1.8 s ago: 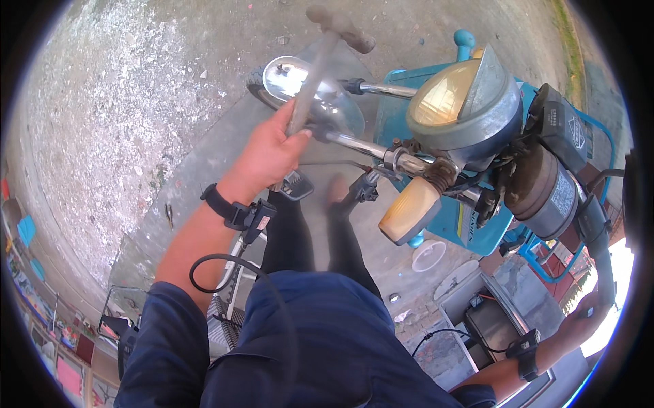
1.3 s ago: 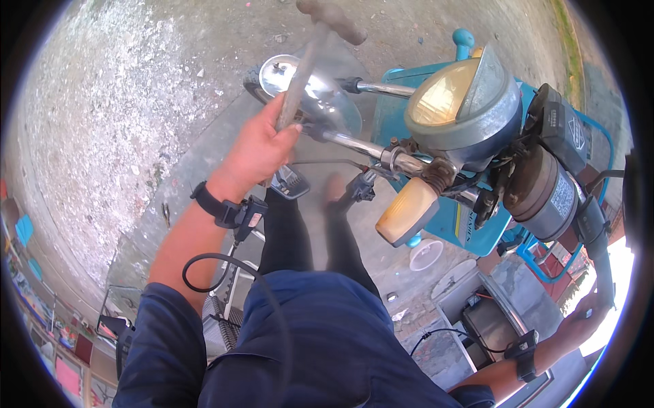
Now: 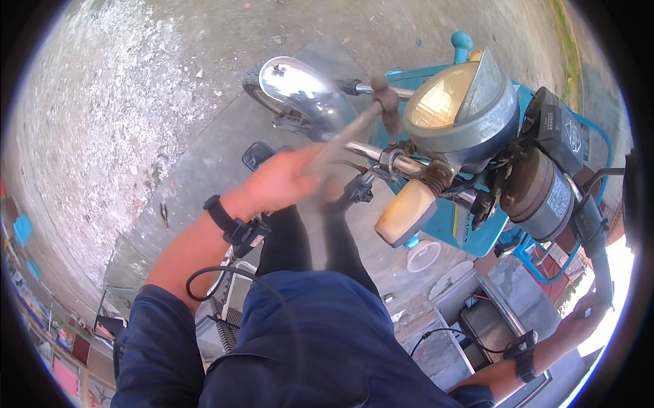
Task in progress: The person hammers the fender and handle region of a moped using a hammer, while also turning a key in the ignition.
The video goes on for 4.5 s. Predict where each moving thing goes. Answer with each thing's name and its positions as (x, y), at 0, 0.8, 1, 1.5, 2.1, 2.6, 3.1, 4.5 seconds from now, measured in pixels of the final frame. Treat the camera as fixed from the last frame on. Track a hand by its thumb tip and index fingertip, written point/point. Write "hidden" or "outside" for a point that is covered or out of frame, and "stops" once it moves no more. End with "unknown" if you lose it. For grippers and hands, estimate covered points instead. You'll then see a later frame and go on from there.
ball-peen hammer with wooden handle: (347, 134) (304, 70) (354, 141) (356, 142) (342, 120) (348, 126) (349, 131) (353, 140)
left hand: (320, 180)/(326, 144) (297, 137)/(290, 107) (317, 178)/(330, 141) (322, 180)/(333, 143) (315, 159)/(321, 122) (317, 162)/(327, 126) (313, 173)/(323, 136) (315, 171)/(325, 135)

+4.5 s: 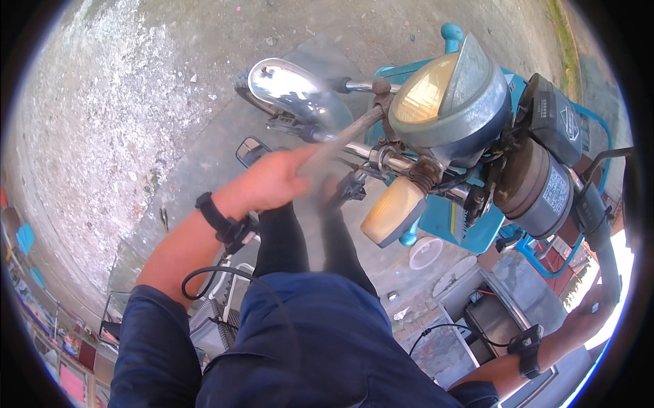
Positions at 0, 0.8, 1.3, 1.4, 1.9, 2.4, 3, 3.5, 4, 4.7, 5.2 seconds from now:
ball-peen hammer with wooden handle: (343, 138) (282, 110) (240, 227) (255, 252) (301, 278) (320, 290) (354, 294) (345, 293) stops
small chrome cap nut: (595, 307) (590, 298) (578, 287) (572, 281) (539, 252) (509, 230) (488, 189) (479, 178) (476, 177) (516, 187) (511, 191)
left hand: (306, 170)/(316, 133) (271, 172)/(273, 140) (258, 270)/(247, 249) (274, 284)/(267, 271) (313, 300)/(310, 297) (334, 304)/(332, 301) (370, 306)/(367, 305) (359, 305)/(358, 305) stops
right hand: (602, 291)/(615, 283) (603, 288)/(609, 275) (590, 287)/(600, 252) (573, 277)/(580, 248) (513, 248)/(513, 231) (507, 233)/(506, 214) (483, 199)/(481, 178) (481, 192)/(480, 162) (475, 188)/(478, 166) (519, 194)/(515, 173) (517, 196)/(510, 177)

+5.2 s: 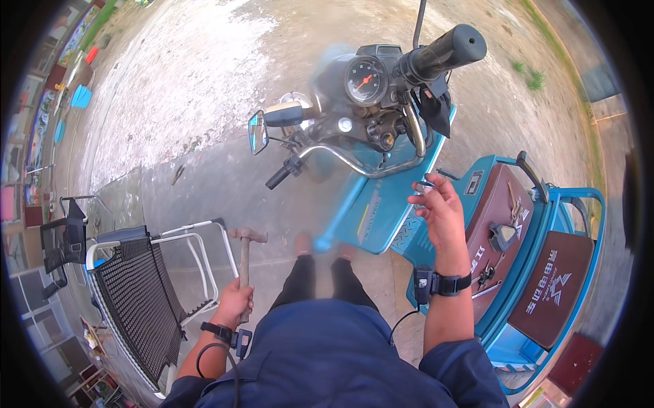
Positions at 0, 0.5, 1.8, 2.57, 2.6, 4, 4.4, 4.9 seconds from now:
ball-peen hammer with wooden handle: (244, 267) (245, 269) (244, 265) (244, 265) (243, 265) (225, 162) (241, 133) (264, 115)
small chrome cap nut: (424, 186) (401, 156) (397, 142) (397, 144) (396, 143) (405, 150) (397, 146) (363, 148)
left hand: (252, 289)/(250, 288) (252, 291)/(250, 291) (250, 287)/(249, 286) (249, 286)/(248, 285) (249, 287)/(248, 285) (221, 186)/(225, 182) (227, 156)/(235, 147) (246, 131)/(258, 125)
right hand: (428, 187)/(426, 176) (395, 164)/(407, 151) (393, 152)/(404, 139) (393, 154)/(405, 141) (394, 154)/(405, 141) (408, 167)/(417, 154) (403, 171)/(415, 155) (576, 153)/(565, 170)

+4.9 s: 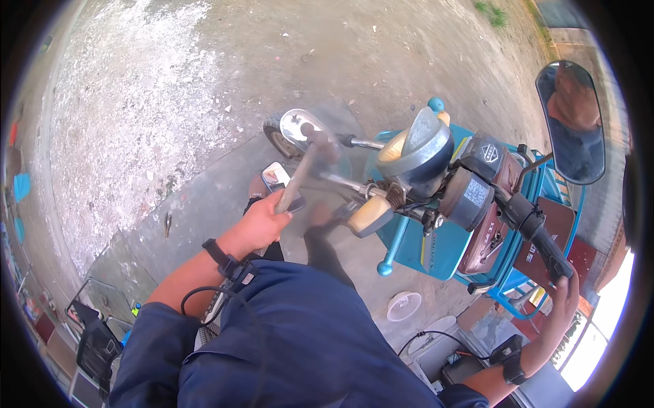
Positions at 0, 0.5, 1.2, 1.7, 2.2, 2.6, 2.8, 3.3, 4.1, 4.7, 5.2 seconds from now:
ball-peen hammer with wooden handle: (296, 181) (255, 172) (259, 171) (268, 172) (306, 180) (340, 175) (349, 182) (351, 183) (332, 128) (333, 152) (344, 181)
left hand: (291, 216)/(291, 193) (249, 206)/(252, 186) (248, 207)/(254, 186) (257, 206)/(261, 186) (292, 208)/(303, 188) (324, 207)/(331, 189) (329, 208)/(339, 191) (331, 207)/(340, 191) (315, 161)/(316, 144) (313, 181)/(317, 161) (319, 210)/(329, 190)
right hand: (574, 279)/(568, 263) (530, 259)/(541, 250) (462, 187)/(501, 179) (456, 192)/(496, 180) (456, 210)/(497, 186) (467, 226)/(503, 208) (472, 232)/(509, 216) (479, 239)/(517, 228) stops

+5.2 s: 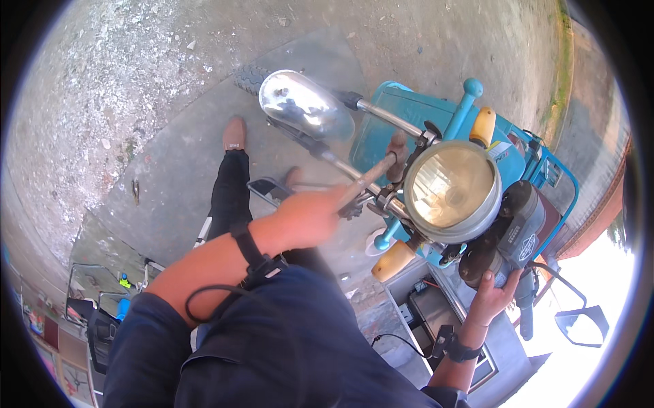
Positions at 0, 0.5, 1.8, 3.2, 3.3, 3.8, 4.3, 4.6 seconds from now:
ball-peen hammer with wooden handle: (363, 183) (365, 160) (368, 187) (329, 128) (297, 76) (359, 164) (210, 261) (268, 387)
left hand: (332, 223)/(342, 190) (332, 205)/(340, 173) (335, 223)/(343, 189) (314, 176)/(311, 140) (309, 137)/(300, 104) (331, 211)/(336, 173) (253, 302)/(207, 259) (298, 366)/(285, 357)
right hand: (488, 271)/(518, 263) (488, 269)/(518, 264) (489, 267)/(518, 261) (493, 264)/(520, 261) (494, 265)/(520, 260) (491, 257)/(518, 249) (478, 257)/(525, 242) (452, 289)/(486, 272)

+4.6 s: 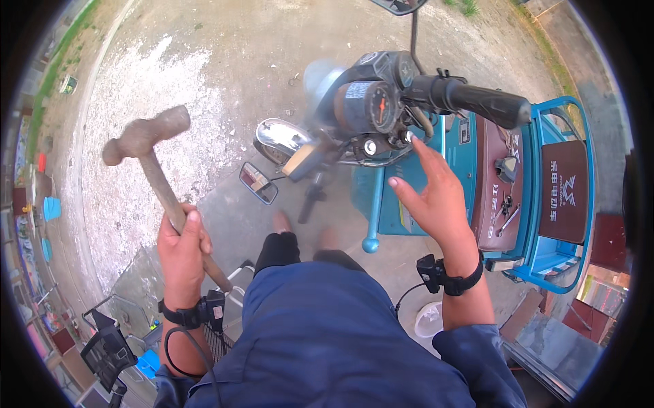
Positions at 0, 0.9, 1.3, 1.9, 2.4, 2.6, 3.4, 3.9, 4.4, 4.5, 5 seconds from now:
ball-peen hammer with wooden handle: (163, 192) (324, 239) (347, 219) (361, 178) (354, 181) (369, 175) (374, 162) (375, 162) (374, 156) (380, 153) (386, 155)
left hand: (196, 215)/(193, 207) (337, 266)/(328, 268) (362, 245)/(346, 249) (365, 205)/(346, 202) (360, 212)/(342, 206) (374, 202)/(353, 189) (373, 188)/(352, 176) (373, 189)/(353, 180) (371, 185)/(352, 179) (379, 185)/(359, 178) (385, 183)/(364, 174)
right hand: (398, 184)/(420, 140) (446, 194)/(445, 173) (447, 185)/(443, 166) (454, 197)/(452, 181) (455, 204)/(453, 187) (454, 206)/(452, 190) (454, 214)/(453, 198) (454, 219)/(453, 201) (453, 220)/(452, 202) stops

